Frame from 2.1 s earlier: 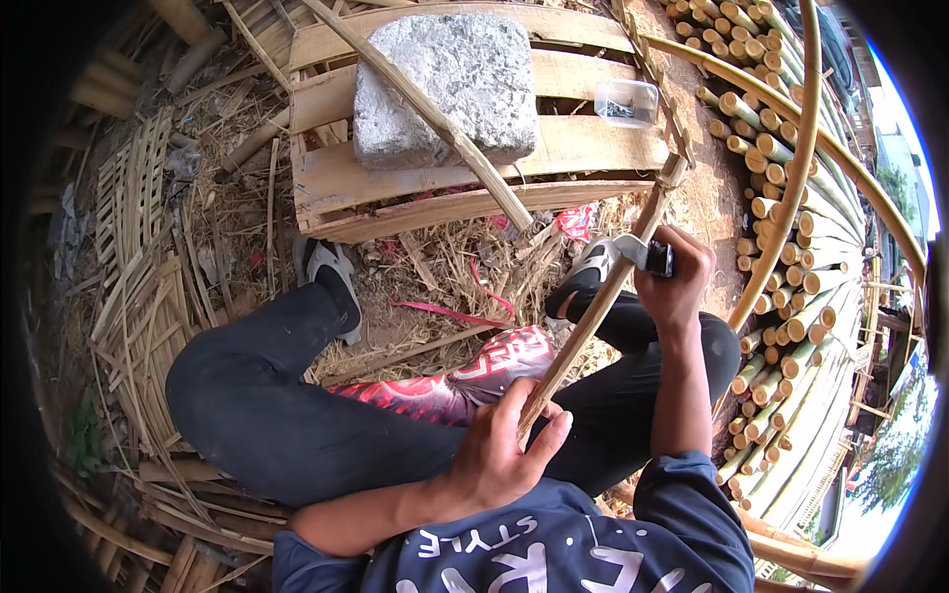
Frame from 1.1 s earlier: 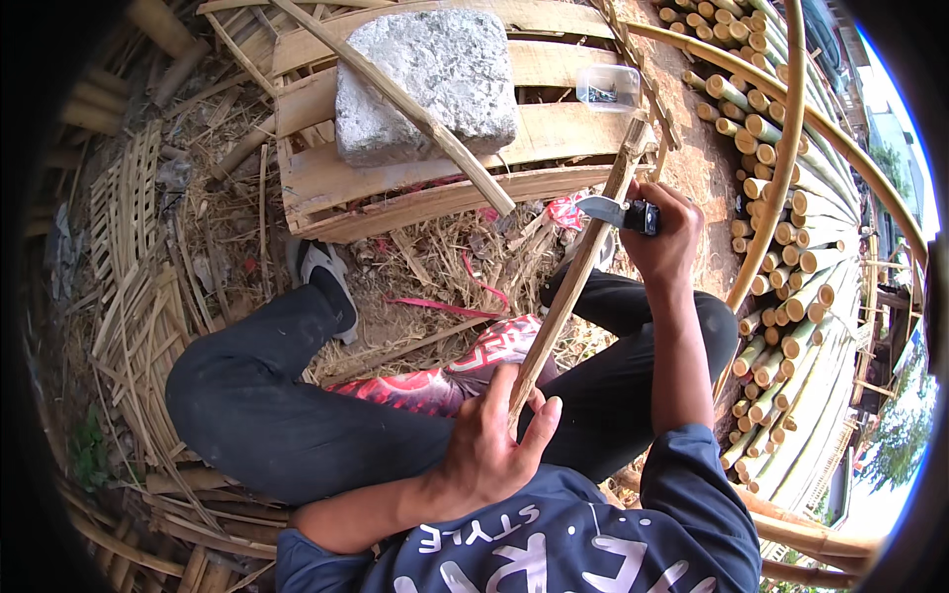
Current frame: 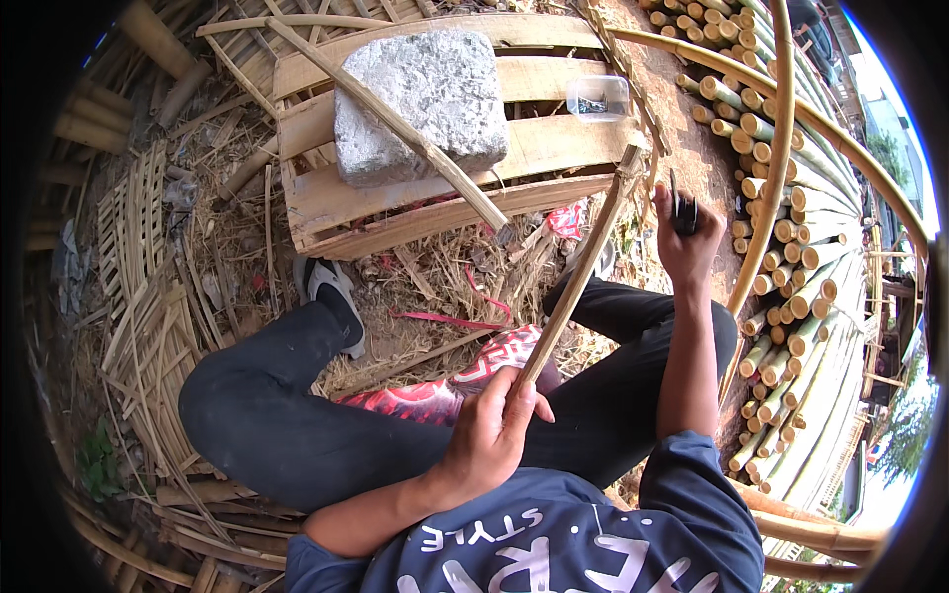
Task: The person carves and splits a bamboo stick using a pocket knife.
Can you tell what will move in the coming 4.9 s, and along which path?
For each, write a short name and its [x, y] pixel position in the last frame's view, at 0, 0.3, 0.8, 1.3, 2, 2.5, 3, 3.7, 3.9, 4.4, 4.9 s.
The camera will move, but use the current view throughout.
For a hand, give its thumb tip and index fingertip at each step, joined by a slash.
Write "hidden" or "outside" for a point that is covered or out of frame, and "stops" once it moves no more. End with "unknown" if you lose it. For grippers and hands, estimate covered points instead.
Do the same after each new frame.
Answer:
split bamboo stick: [572, 294] [569, 287] [561, 290] [575, 293] [579, 290] [525, 296] [527, 298] [533, 313] [534, 317] stops
black multi-tool pocket knife: [679, 208] [617, 216] [615, 213] [643, 200] [663, 194] [604, 246] [545, 307] [568, 299] [578, 284] [577, 303] [569, 296]
left hand: [533, 384]/[536, 391] [535, 381]/[536, 391] [530, 384]/[529, 390] [537, 387]/[535, 396] [537, 389]/[545, 385] [530, 384]/[516, 383] [545, 386]/[526, 378] [552, 376]/[540, 373] [550, 383]/[537, 373] [551, 391]/[531, 384] [549, 385]/[529, 374]
right hand: [656, 198]/[663, 210] [619, 227]/[621, 213] [611, 209]/[625, 223] [644, 185]/[648, 192] [646, 189]/[654, 203] [578, 242]/[585, 248] [559, 312]/[549, 288] [551, 321]/[558, 285] [562, 313]/[569, 271] [561, 321]/[561, 279] [554, 308]/[552, 296]

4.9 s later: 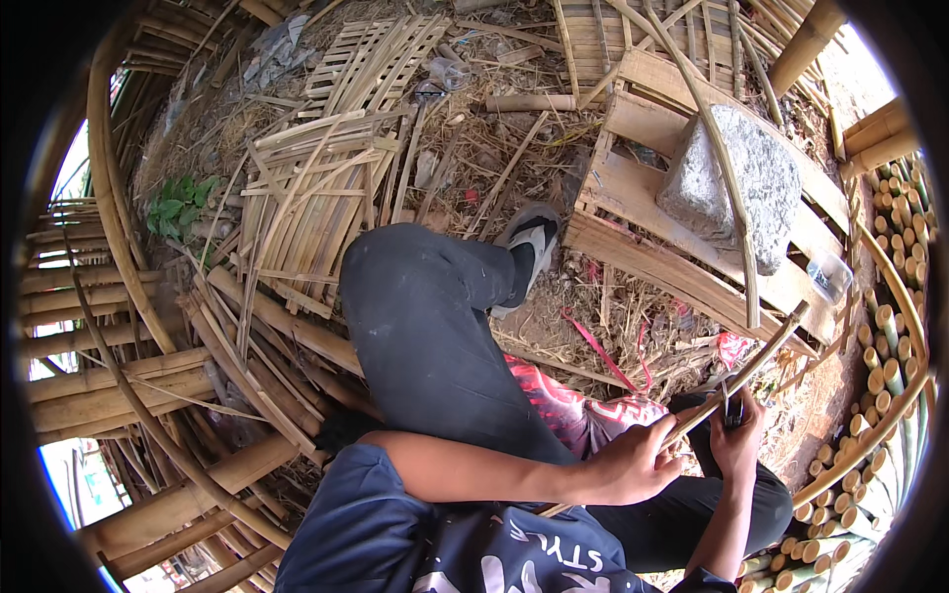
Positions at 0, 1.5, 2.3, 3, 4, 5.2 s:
black multi-tool pocket knife: [730, 408] [701, 406] [697, 405] [701, 408] [718, 421] [717, 403]
left hand: [683, 462]/[672, 443] [674, 450]/[662, 438] [667, 459]/[660, 449] [666, 462]/[659, 445] [669, 483]/[667, 450] [666, 453]/[663, 440]
right hand: [714, 408]/[719, 398] [699, 417]/[707, 392] [698, 418]/[715, 401] [709, 421]/[719, 402] [732, 414]/[744, 412] [726, 409]/[733, 394]

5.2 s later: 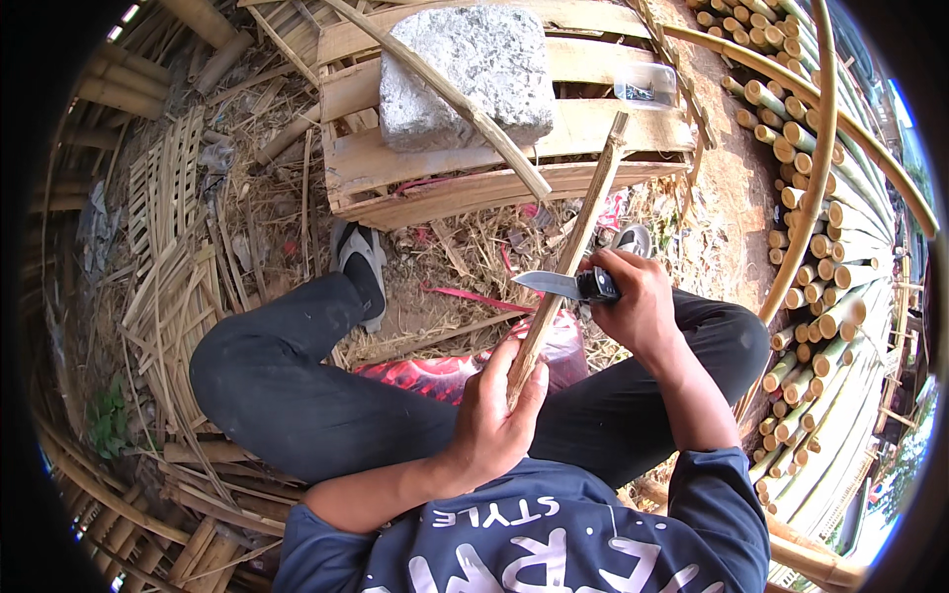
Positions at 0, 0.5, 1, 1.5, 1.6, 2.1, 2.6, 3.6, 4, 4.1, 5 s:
split bamboo stick: [555, 294] [557, 282] [581, 302] [574, 291] [579, 292] [589, 303] [581, 294] [584, 296] [573, 287] [576, 286] [584, 304]
black multi-tool pocket knife: [581, 286] [580, 284] [666, 219] [606, 268] [615, 265] [653, 234] [643, 226] [639, 237] [612, 250] [615, 249] [682, 189]
left hand: [545, 374]/[538, 362] [551, 385]/[536, 365] [561, 404]/[547, 375] [565, 399]/[543, 373] [568, 401]/[546, 376] [569, 410]/[552, 384] [560, 400]/[542, 377] [563, 402]/[549, 364] [558, 407]/[543, 361] [559, 412]/[545, 365] [557, 428]/[554, 377]
right hand: [597, 285]/[592, 267] [592, 275]/[599, 260] [664, 225]/[664, 220] [618, 252]/[625, 249] [627, 245]/[635, 247] [664, 225]/[667, 216] [650, 229]/[648, 210] [652, 244]/[648, 227] [629, 251]/[630, 241] [630, 241]/[636, 238] [698, 194]/[704, 185]

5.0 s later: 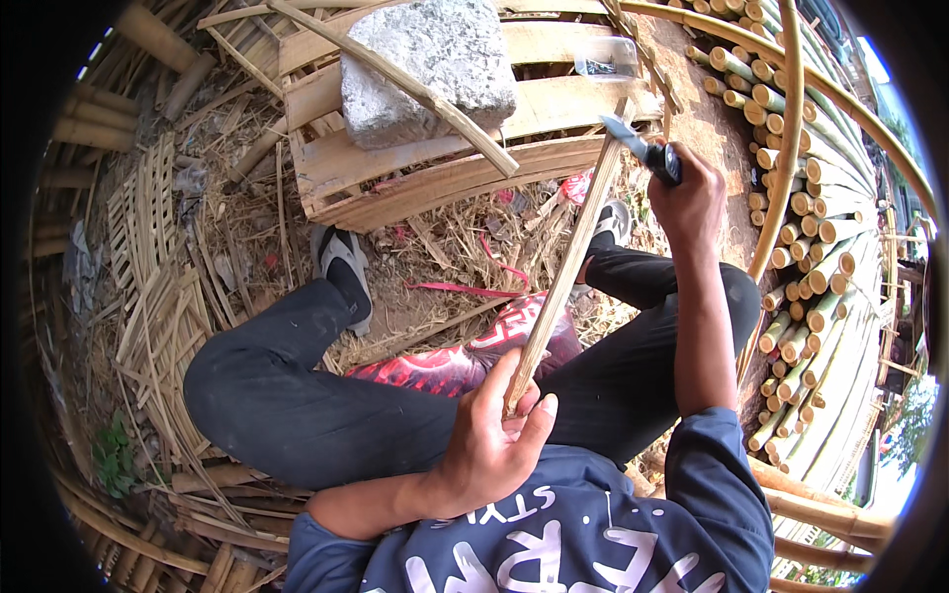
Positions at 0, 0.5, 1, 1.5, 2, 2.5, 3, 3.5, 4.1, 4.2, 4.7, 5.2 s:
split bamboo stick: [565, 277] [570, 276] [555, 274] [557, 271] [591, 284] [590, 297] [570, 285] [576, 282] [574, 284] [560, 281] [527, 271] [517, 278]
black multi-tool pocket knife: [652, 156] [681, 172] [602, 218] [596, 212] [665, 172] [756, 142] [680, 180] [640, 164] [714, 159] [696, 166] [546, 270] [531, 291]
left hand: [553, 405]/[543, 354] [550, 384]/[539, 350] [530, 349]/[530, 367] [530, 358]/[530, 378] [549, 370]/[552, 389] [550, 377]/[548, 401] [537, 350]/[546, 377] [549, 365]/[551, 378] [547, 350]/[554, 367] [542, 342]/[551, 361] [510, 325]/[525, 345] [531, 372]/[521, 350]
right hand: [669, 159]/[675, 149] [670, 174]/[672, 171] [609, 217]/[600, 195] [611, 203]/[613, 182] [672, 162]/[682, 155] [751, 143]/[749, 140] [671, 174]/[669, 161] [650, 164]/[654, 144] [698, 149]/[697, 169] [673, 156]/[675, 181] [575, 272]/[564, 253] [554, 283]/[554, 266]

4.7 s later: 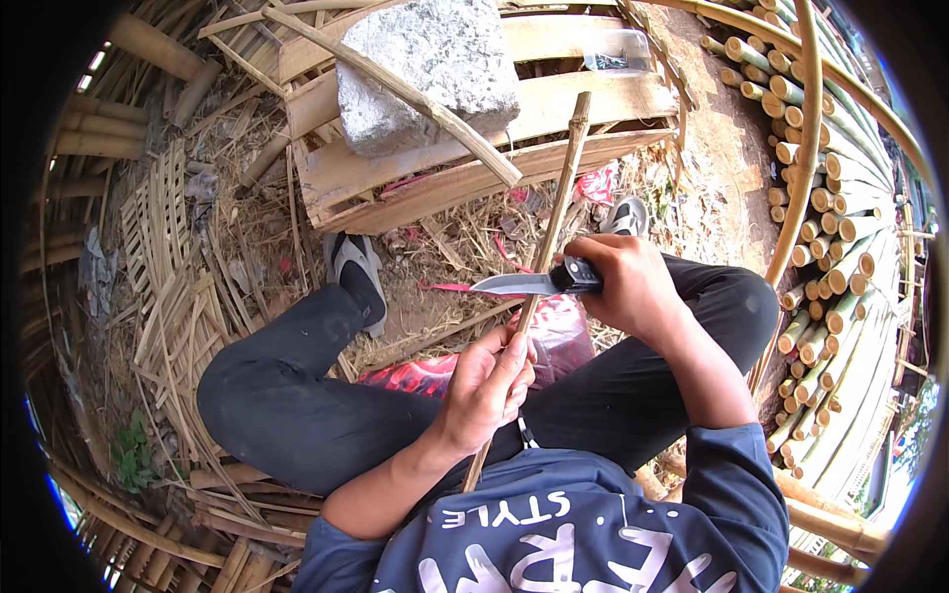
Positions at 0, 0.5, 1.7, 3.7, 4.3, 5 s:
split bamboo stick: [537, 282] [528, 287] [593, 293] [615, 304] [548, 280] [514, 259]
black multi-tool pocket knife: [558, 279] [542, 300] [674, 182] [703, 186] [691, 178] [792, 273]
left hand: [518, 338]/[534, 358] [540, 385]/[530, 361] [571, 422]/[553, 394] [575, 416]/[558, 393] [544, 379]/[528, 363] [519, 355]/[511, 343]
right hand: [588, 280]/[576, 260] [566, 291]/[567, 274] [675, 199]/[670, 177] [705, 163]/[705, 150] [658, 172]/[634, 145] [779, 324]/[775, 337]

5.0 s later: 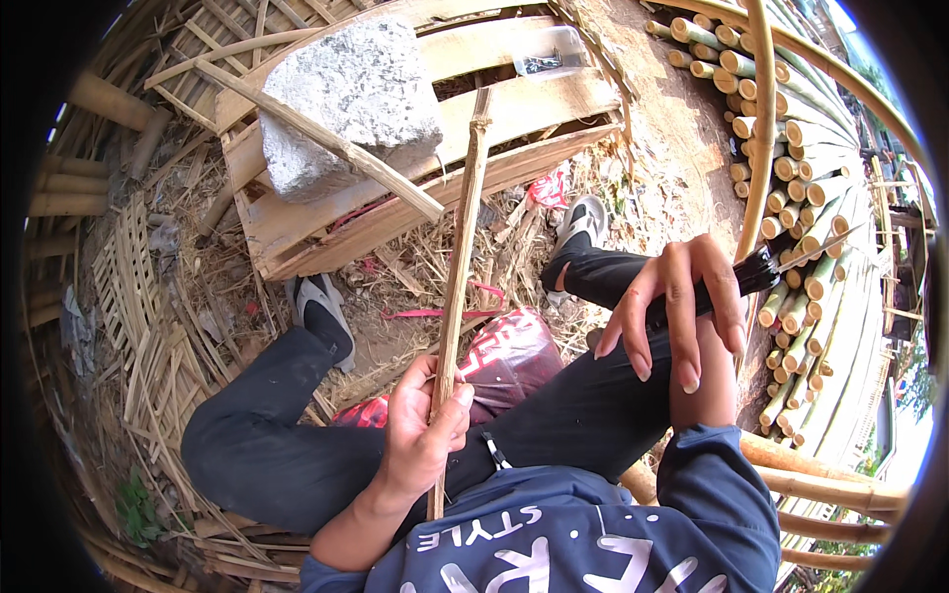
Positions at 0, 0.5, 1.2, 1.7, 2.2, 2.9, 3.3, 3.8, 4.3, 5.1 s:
split bamboo stick: [455, 292] [463, 298] [468, 299] [473, 301] [476, 303] [479, 305] [483, 309] stops
black multi-tool pocket knife: [753, 274] [754, 317] [753, 330] [753, 332] [750, 334] [693, 196] [675, 176] [671, 170] [751, 195] [640, 175]
right hand: [743, 330]/[737, 348] [754, 384]/[744, 413] [761, 409]/[744, 435] [769, 398]/[741, 440] [764, 398]/[734, 442] [723, 152]/[673, 120] [682, 143]/[641, 131] [690, 148]/[646, 124] [785, 190]/[762, 138] [612, 207]/[607, 170]

